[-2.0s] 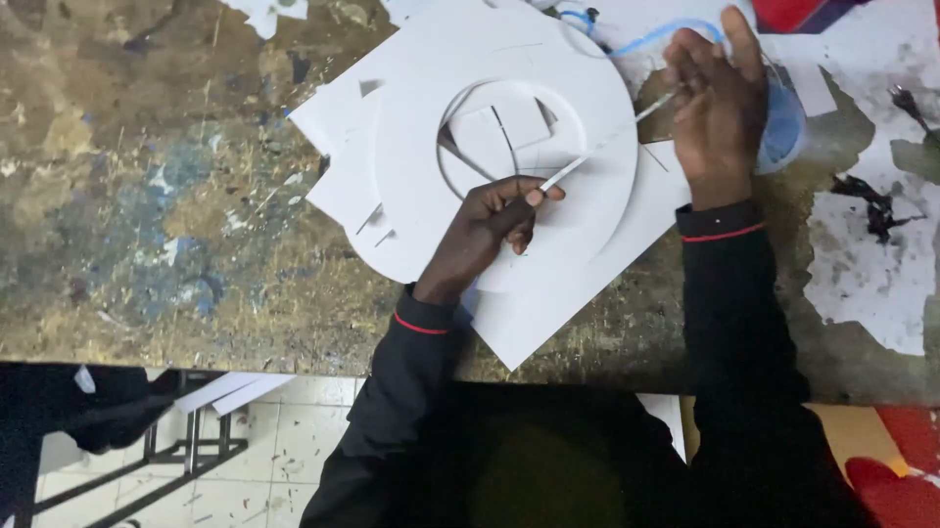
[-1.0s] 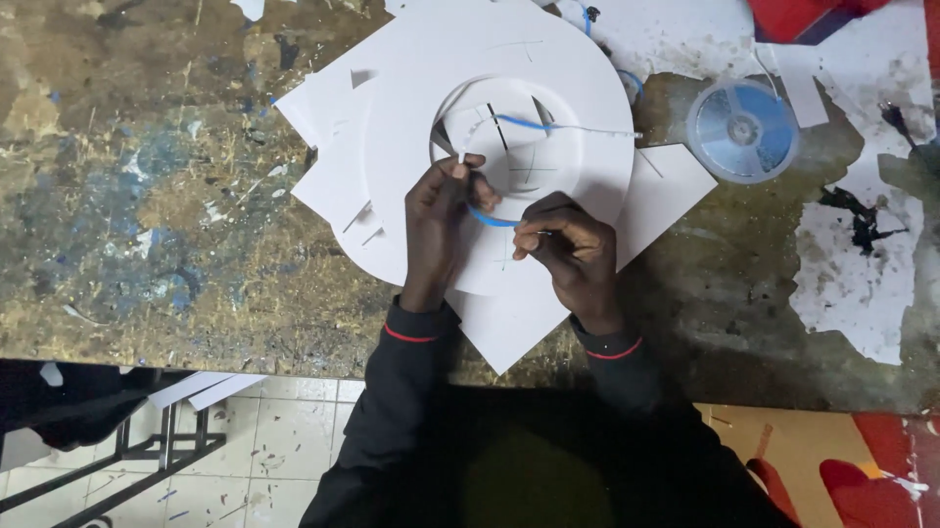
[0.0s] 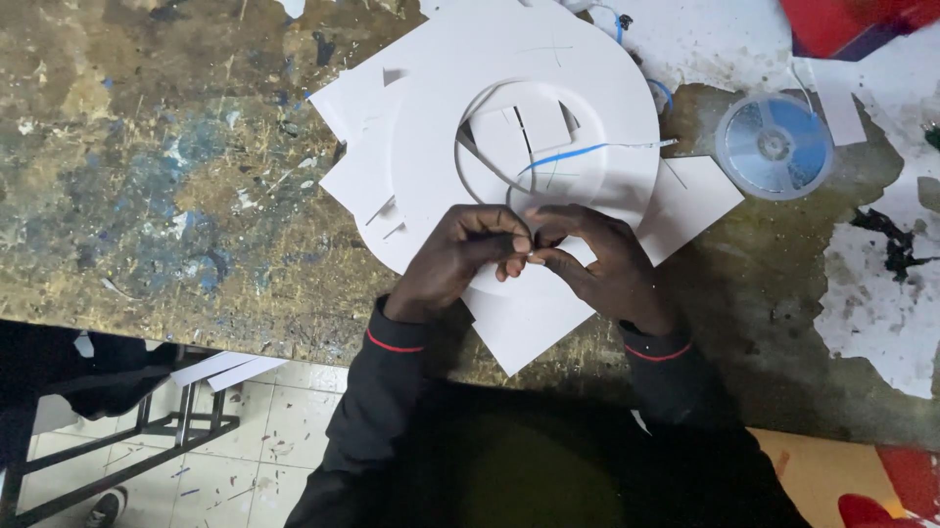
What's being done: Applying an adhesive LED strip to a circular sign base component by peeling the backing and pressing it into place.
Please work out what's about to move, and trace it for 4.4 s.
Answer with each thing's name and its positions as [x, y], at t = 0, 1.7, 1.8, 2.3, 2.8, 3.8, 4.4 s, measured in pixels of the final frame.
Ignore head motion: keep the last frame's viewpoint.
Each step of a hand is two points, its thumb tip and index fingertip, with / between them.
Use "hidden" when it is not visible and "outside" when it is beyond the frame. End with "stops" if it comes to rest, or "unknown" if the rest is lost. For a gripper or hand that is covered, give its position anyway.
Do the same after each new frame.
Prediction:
LED strip with blue backing: [517, 198] hidden [759, 249] [749, 284] [679, 301] [642, 283] [646, 284]
left hand: [526, 243]/[531, 248] [496, 238]/[501, 206] [522, 264]/[509, 204] [544, 358]/[563, 341] [491, 258]/[474, 204] [478, 288]/[467, 217] [466, 270]/[473, 216]

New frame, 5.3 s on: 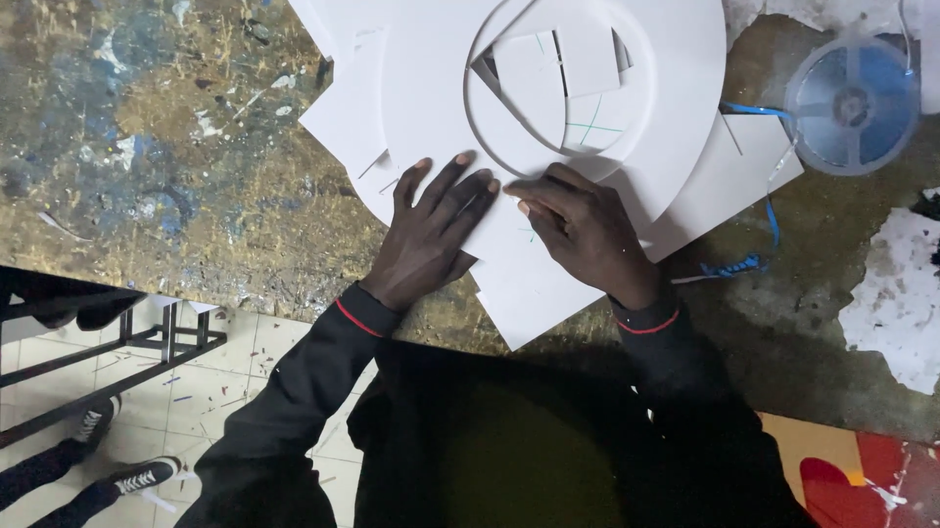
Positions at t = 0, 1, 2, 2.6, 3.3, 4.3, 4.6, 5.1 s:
white ring-shaped sign base: [555, 88] [557, 99] [557, 96] [558, 94] [558, 91] [538, 106] [535, 103] [538, 110]
LED strip with blue backing: [690, 279] [686, 285] [688, 277] [681, 277] [687, 281] [662, 272] [652, 276] [652, 283]
left hand: [491, 241]/[505, 188] [474, 234]/[502, 187] [474, 231]/[502, 181] [474, 231]/[504, 188] [460, 239]/[504, 193] [449, 237]/[469, 201] stops
right hand: [530, 207]/[504, 190] [527, 199]/[519, 187] [523, 210]/[507, 206] [530, 202]/[523, 197] [526, 202]/[527, 199] [492, 227]/[480, 219] [497, 225]/[484, 212] [498, 219]/[491, 212]

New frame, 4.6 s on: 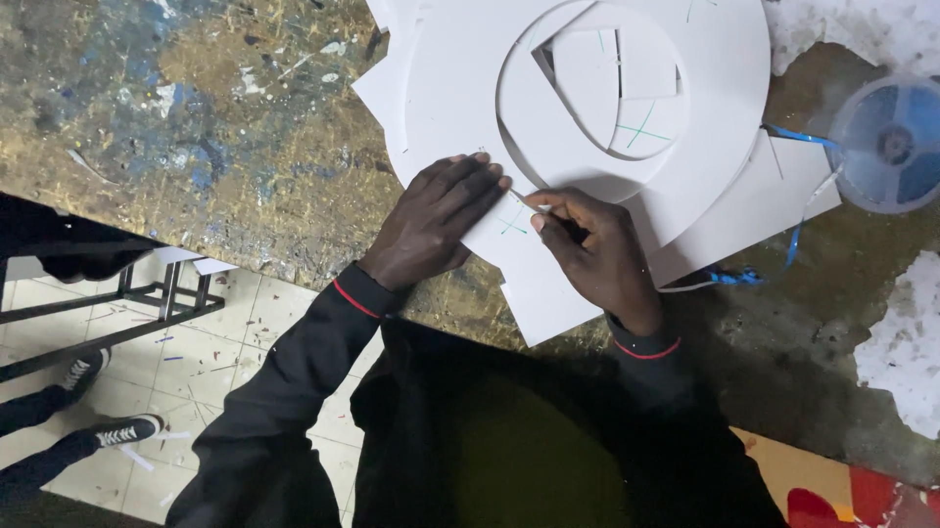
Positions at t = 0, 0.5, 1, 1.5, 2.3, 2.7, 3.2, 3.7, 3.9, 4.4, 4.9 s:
white ring-shaped sign base: [589, 100] [591, 109] [589, 108] [593, 99] [588, 108] [588, 105] [591, 100] [589, 100] [588, 100] [576, 76] [577, 78]
LED strip with blue backing: [690, 286] [689, 293] [688, 295] [687, 292] [522, 213] [514, 212] [522, 197] [513, 186] [512, 187] [510, 172] [510, 168]
left hand: [486, 223]/[509, 189] [488, 229]/[513, 194] [483, 226]/[512, 199] [476, 227]/[516, 201] [483, 234]/[511, 203] [487, 233]/[511, 207] [473, 239]/[502, 171] [496, 240]/[502, 178] [495, 239]/[504, 178] [452, 194]/[482, 142] [480, 209]/[501, 153]
right hand: [539, 217]/[527, 202] [540, 211]/[534, 203] [541, 212]/[519, 205] [536, 218]/[523, 200] [531, 228]/[521, 212] [532, 225]/[514, 215] [528, 214]/[521, 187] [539, 208]/[518, 196] [539, 212]/[514, 199] [552, 210]/[534, 187] [554, 197]/[525, 177]

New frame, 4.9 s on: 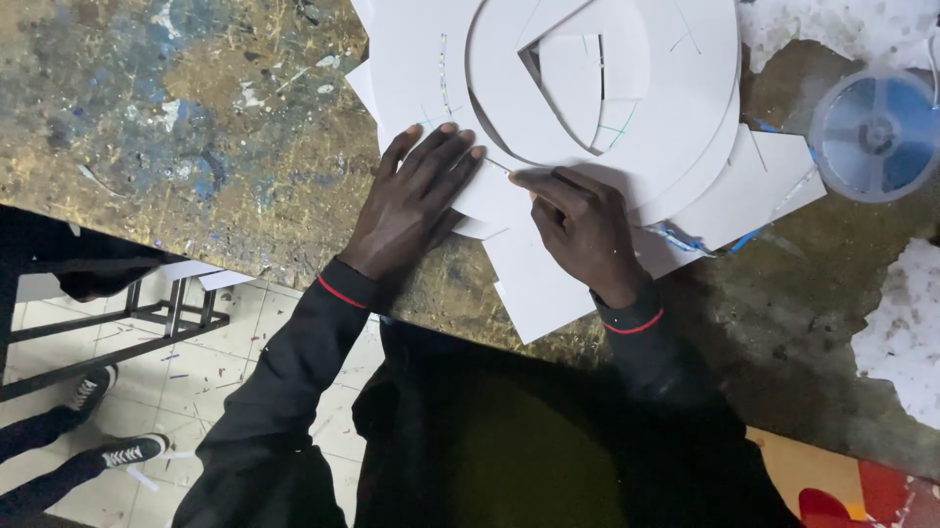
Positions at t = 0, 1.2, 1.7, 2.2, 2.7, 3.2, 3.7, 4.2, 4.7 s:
white ring-shaped sign base: [557, 76] [556, 74] [533, 87] [533, 86] [533, 86] [534, 86] [532, 69] [529, 77] [499, 59]
LED strip with blue backing: [496, 164] [506, 177] [482, 181] [481, 182] [484, 188] [483, 187] [488, 176] [486, 179] [464, 170]
left hand: [470, 206]/[487, 150] [489, 210]/[510, 179] [447, 197]/[467, 169] [449, 197]/[469, 182] [456, 205]/[474, 187] [455, 207]/[476, 185] [491, 220]/[489, 173] [472, 217]/[474, 176] [417, 179]/[430, 141]
right hand: [539, 190]/[511, 172] [537, 192]/[511, 179] [523, 196]/[493, 186] [524, 197]/[492, 191] [523, 198]/[487, 191] [519, 199]/[486, 194] [512, 191]/[489, 179] [526, 197]/[499, 190] [528, 200]/[499, 193]

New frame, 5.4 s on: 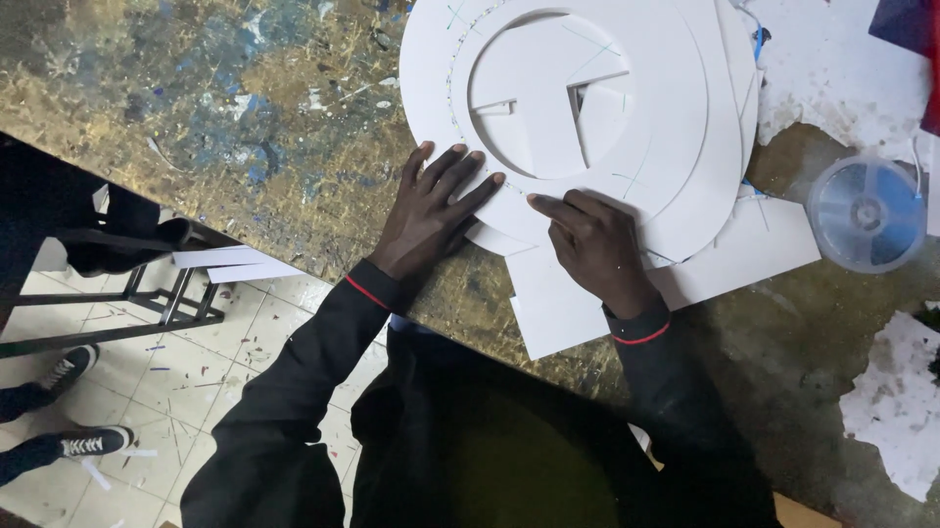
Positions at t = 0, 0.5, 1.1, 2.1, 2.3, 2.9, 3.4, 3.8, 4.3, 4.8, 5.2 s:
white ring-shaped sign base: [551, 94] [541, 98] [536, 103] stops
LED strip with blue backing: [517, 189] [509, 199] [522, 176] [464, 178] [462, 176] [464, 175] [467, 177] [470, 176] [470, 181] stops
left hand: [486, 215]/[504, 179] [449, 194]/[467, 165] [445, 191]/[452, 148] [453, 199]/[455, 150] [451, 196]/[454, 149] [450, 199]/[454, 150] [453, 198]/[460, 154] [457, 199]/[461, 155] [455, 206]/[465, 166] [462, 215]/[475, 175] [465, 215]/[476, 178]
right hand: [559, 217]/[531, 203] [555, 221]/[531, 208] [720, 214]/[724, 202] [481, 210]/[463, 190] [476, 217]/[455, 198] [475, 220]/[468, 192] [478, 221]/[468, 192] [485, 214]/[472, 189] [488, 215]/[472, 193] [495, 210]/[473, 191] [493, 208]/[472, 189]

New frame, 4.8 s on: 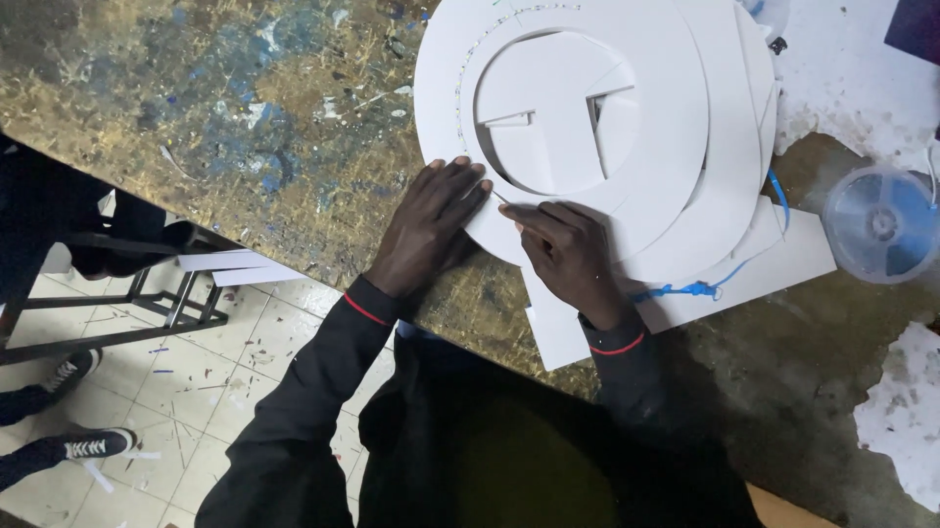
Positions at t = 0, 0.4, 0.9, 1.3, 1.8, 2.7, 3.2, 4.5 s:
white ring-shaped sign base: [557, 111] [556, 111] [555, 111] [559, 116] [580, 97] stops
LED strip with blue backing: [498, 198] [497, 197] [499, 201] [510, 199] [531, 185] [507, 172] stops
left hand: [482, 226]/[498, 186] [486, 226]/[499, 189] [487, 230]/[501, 195] [488, 234]/[501, 197] [501, 223]/[521, 177] [489, 199]/[496, 150] [488, 200]/[497, 154] [481, 191]/[494, 151]
right hand: [519, 223]/[497, 204] [517, 221]/[496, 202] [524, 221]/[501, 205] [529, 221]/[514, 205] [558, 204]/[545, 190] [532, 212]/[513, 189] [542, 220]/[526, 200] [528, 223]/[512, 203]

